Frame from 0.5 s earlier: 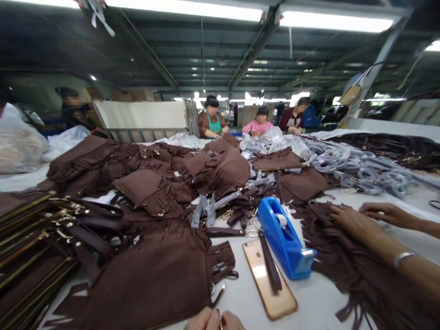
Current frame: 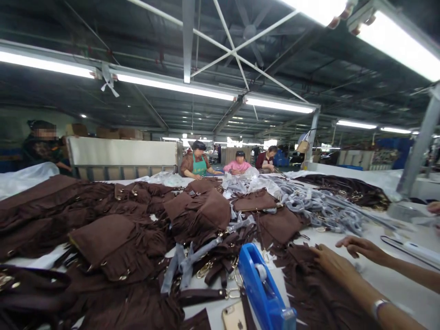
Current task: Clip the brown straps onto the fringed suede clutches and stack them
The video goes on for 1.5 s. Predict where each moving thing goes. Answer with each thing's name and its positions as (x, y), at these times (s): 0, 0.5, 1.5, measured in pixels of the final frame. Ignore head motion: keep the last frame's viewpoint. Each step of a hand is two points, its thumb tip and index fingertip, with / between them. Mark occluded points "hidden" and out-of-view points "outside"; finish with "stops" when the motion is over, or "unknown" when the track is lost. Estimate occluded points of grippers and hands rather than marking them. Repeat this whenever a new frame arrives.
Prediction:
brown fringed suede clutch: (131, 312) (131, 312) outside

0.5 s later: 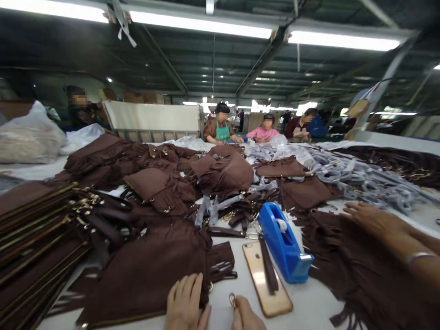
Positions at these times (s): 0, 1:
brown strap with gold clasp: (233, 303) (207, 268)
left hand: (203, 304)/(204, 281) (200, 275)/(203, 278)
right hand: (235, 301)/(229, 295) (212, 272)/(208, 273)

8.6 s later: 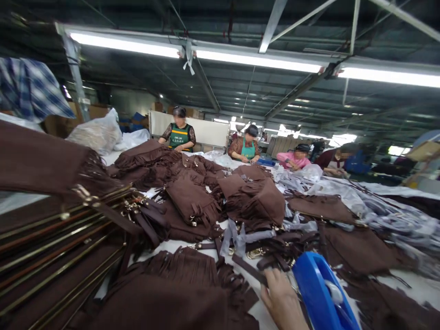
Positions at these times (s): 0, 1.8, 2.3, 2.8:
brown strap with gold clasp: (250, 270) outside outside hidden

